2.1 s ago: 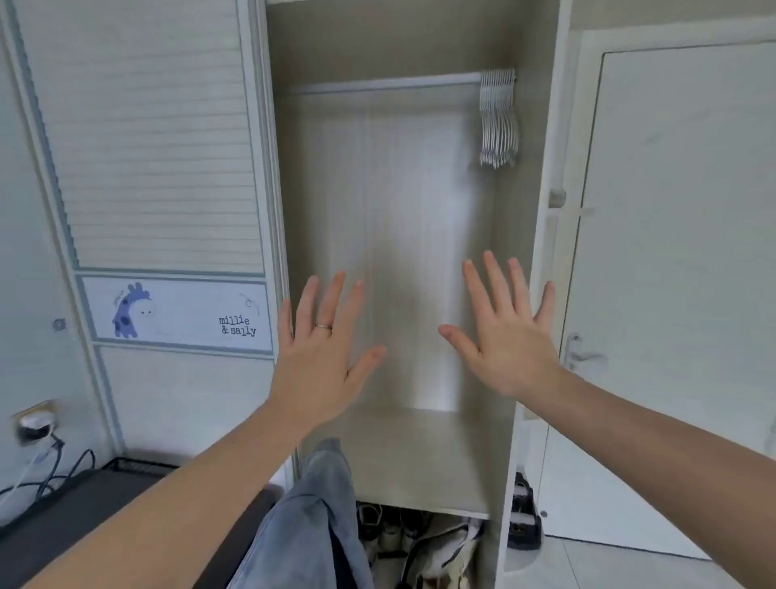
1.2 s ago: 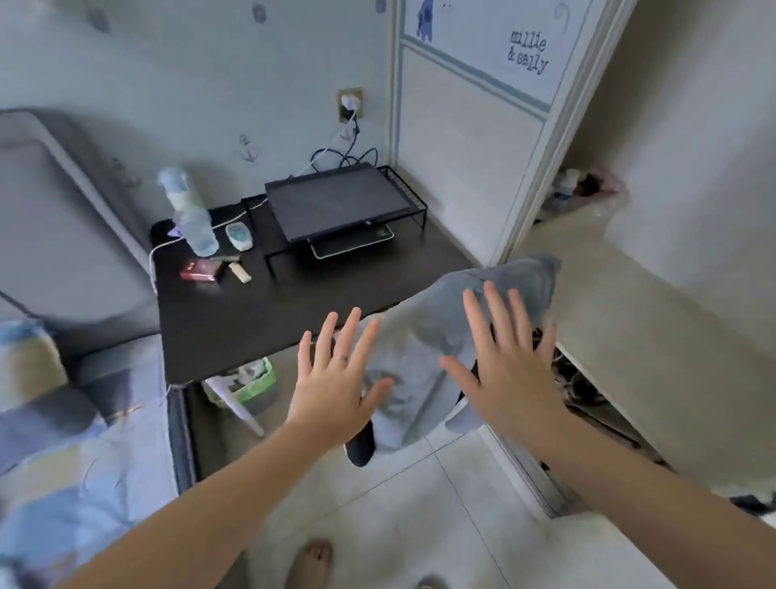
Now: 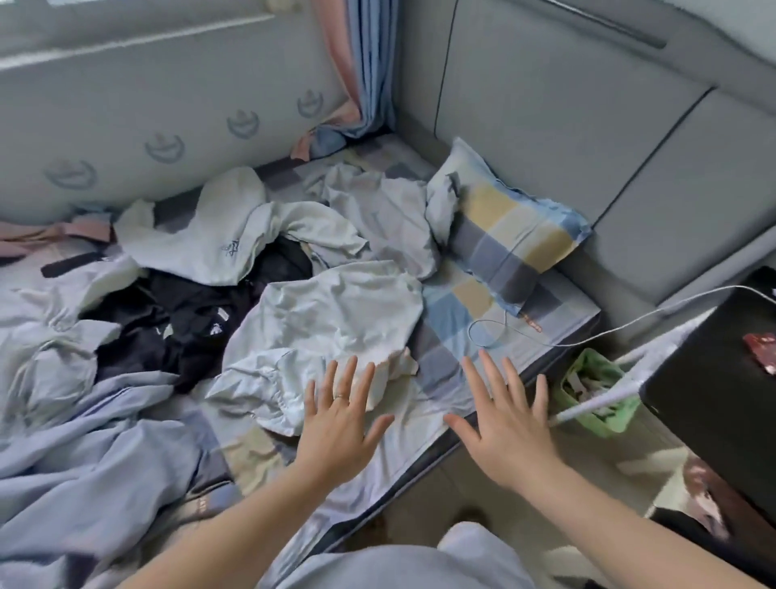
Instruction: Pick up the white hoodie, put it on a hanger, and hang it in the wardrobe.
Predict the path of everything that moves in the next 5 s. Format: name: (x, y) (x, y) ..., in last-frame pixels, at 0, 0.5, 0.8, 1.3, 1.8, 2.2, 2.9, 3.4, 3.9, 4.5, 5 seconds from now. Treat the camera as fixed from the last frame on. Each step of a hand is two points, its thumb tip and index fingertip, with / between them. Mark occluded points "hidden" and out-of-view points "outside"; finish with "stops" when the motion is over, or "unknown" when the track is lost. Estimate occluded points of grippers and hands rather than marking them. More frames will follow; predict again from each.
white hoodie with blue lettering: (321, 334) (321, 334) (321, 334) (335, 334) (337, 343) (347, 334) (359, 334) (410, 311) (321, 238) (226, 313) (258, 404)
left hand: (389, 410)/(369, 361) (366, 369)/(334, 352) (360, 390)/(333, 383) (392, 367)/(375, 344) (385, 376)/(392, 376) (390, 396)/(394, 394) (381, 304)/(405, 264) (360, 250)/(359, 247) (186, 108)/(169, 131) (90, 175)/(84, 215) (138, 259)/(155, 268)
right hand: (453, 410)/(470, 352) (413, 353)/(409, 317) (398, 359)/(393, 330) (404, 342)/(408, 322) (394, 306)/(417, 304) (404, 315)/(403, 318) (404, 296)/(415, 299) (379, 197)/(386, 208) outside (148, 73)/(152, 82) (218, 358)/(225, 316)

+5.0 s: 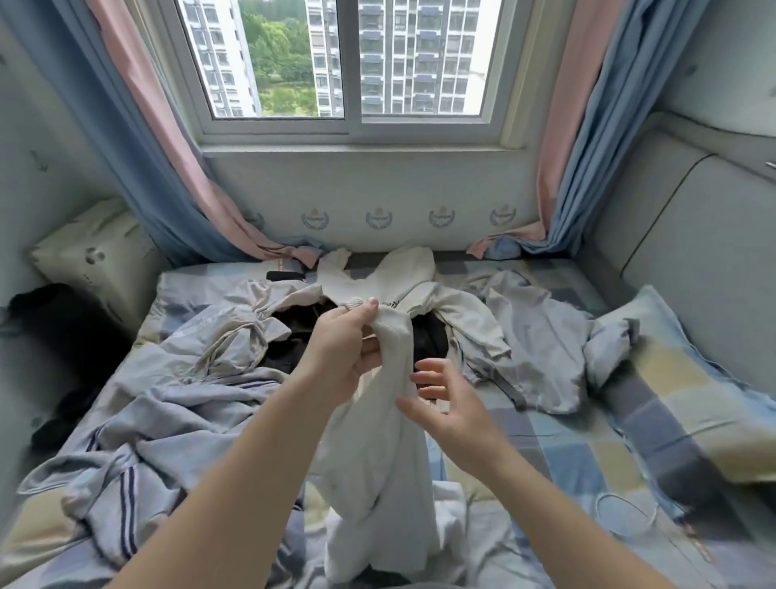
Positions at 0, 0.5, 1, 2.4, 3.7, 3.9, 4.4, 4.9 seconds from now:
white hoodie with blue lettering: (382, 455) (398, 455) (432, 444) (404, 438) (418, 424) (394, 429) (360, 439) (370, 443)
left hand: (376, 304)/(386, 315) (372, 306)/(386, 309) (445, 403)/(440, 390) (385, 317)/(384, 305) (384, 309)/(401, 325) (373, 298)/(399, 309) (362, 278)/(395, 291) (306, 285)/(317, 300)
right hand: (394, 402)/(409, 370) (441, 398)/(443, 416) (461, 294)/(447, 310) (437, 396)/(441, 415) (446, 335)/(449, 346) (434, 359)/(438, 341) (370, 453)/(357, 426) (454, 403)/(462, 420)

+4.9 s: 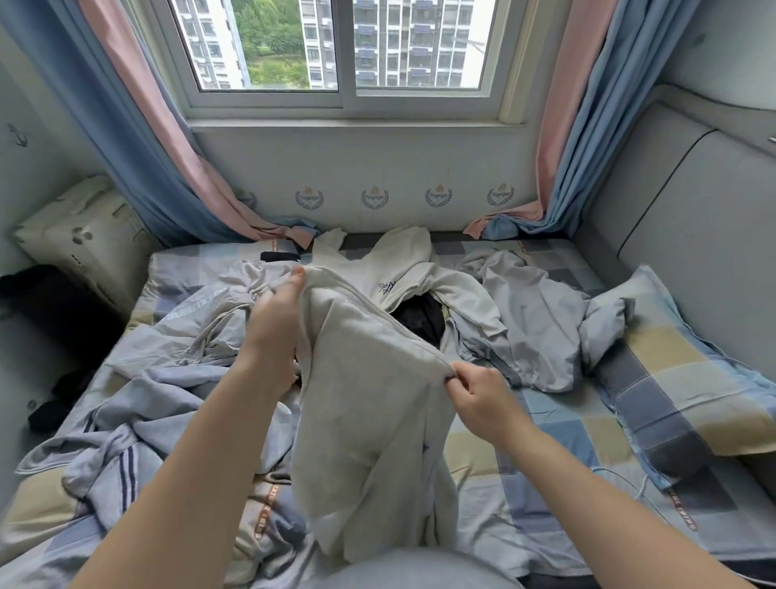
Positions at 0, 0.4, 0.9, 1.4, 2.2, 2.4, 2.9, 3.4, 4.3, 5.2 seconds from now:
white hoodie with blue lettering: (370, 419) (432, 440) (424, 421) (367, 442) (459, 444) (442, 432) (429, 423) (397, 445) (425, 401) (363, 424)
left hand: (303, 259)/(314, 277) (437, 373)/(412, 351) (414, 363)/(401, 390) (367, 311)/(376, 341) (404, 380)/(403, 375) (438, 416)/(428, 415) (345, 371)/(360, 364) (409, 331)/(427, 331) (416, 412)/(408, 434) (345, 316)/(350, 313)
right hand: (453, 379)/(461, 396) (450, 308)/(434, 314) (459, 286)/(456, 270) (368, 462)/(392, 413) (456, 331)/(453, 345) (470, 318)/(460, 318) (489, 368)/(483, 371) (404, 400)/(406, 375) (500, 297)/(485, 283) (443, 357)/(424, 390)

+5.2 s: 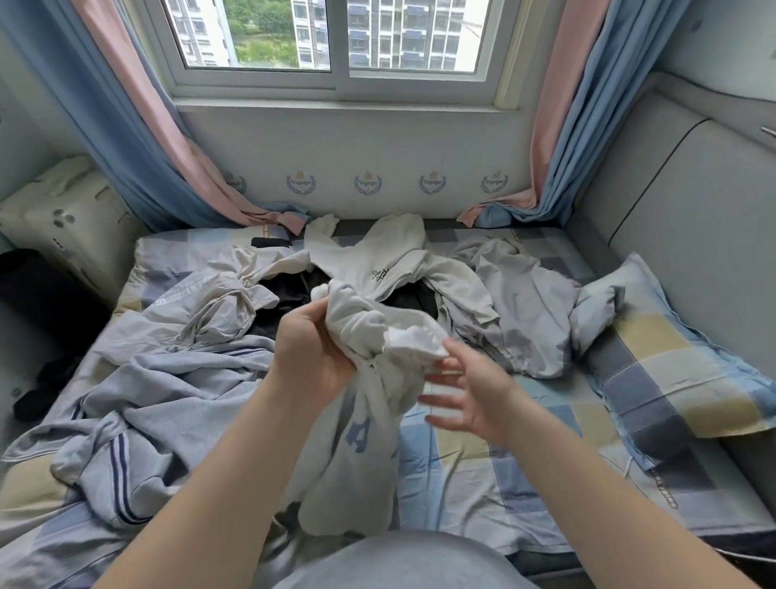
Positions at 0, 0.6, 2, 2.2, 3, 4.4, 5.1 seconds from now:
white hoodie with blue lettering: (361, 407) (398, 425) outside hidden hidden hidden hidden
left hand: (343, 299)/(348, 296) (379, 372)/(394, 377) outside unknown
right hand: (441, 341)/(422, 374) (451, 405)/(450, 403) unknown

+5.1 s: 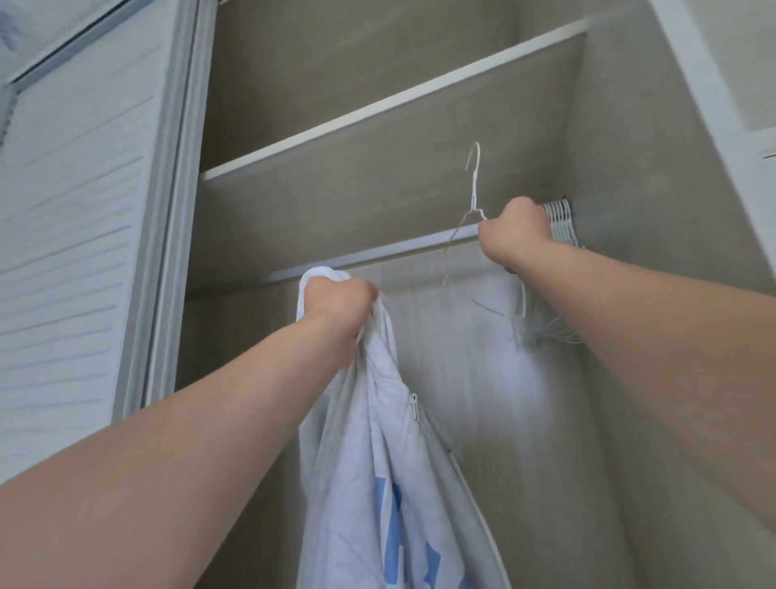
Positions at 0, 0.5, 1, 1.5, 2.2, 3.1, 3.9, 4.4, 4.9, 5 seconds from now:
white hoodie with blue lettering: (382, 455) outside hidden hidden hidden hidden hidden hidden hidden hidden
white wire hanger: (483, 243) (538, 82) hidden hidden hidden hidden hidden hidden hidden hidden
left hand: (379, 295)/(351, 287) (338, 318)/(323, 329) unknown
right hand: (487, 220)/(494, 231) (595, 129)/(611, 109) unknown

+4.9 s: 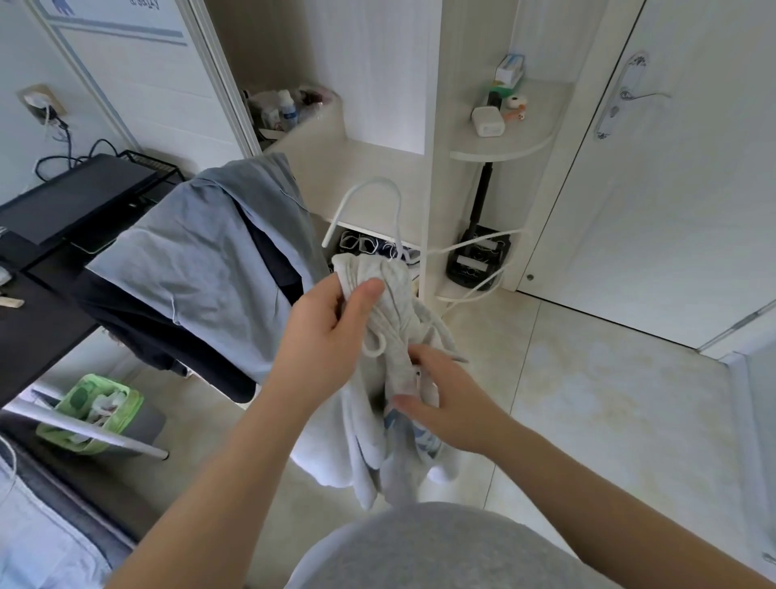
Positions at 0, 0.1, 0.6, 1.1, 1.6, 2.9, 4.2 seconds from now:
white hoodie with blue lettering: (376, 383) (378, 377) (367, 397) (372, 414) (410, 395) (455, 383) (451, 411)
white wire hanger: (406, 285) (405, 283) (394, 319) (404, 329) (442, 323) (491, 326) (470, 350)
left hand: (372, 278)/(354, 319) (370, 275)/(352, 317) (353, 300)/(342, 332) (383, 323)/(353, 355) (319, 313)/(336, 315) (327, 349)/(321, 360) (361, 334)/(357, 349)
right hand: (390, 395)/(387, 359) (387, 395)/(390, 366) (450, 388)/(443, 360) (450, 333)/(432, 339) (476, 334)/(460, 311) (478, 280)/(503, 317) (439, 300)/(457, 339)

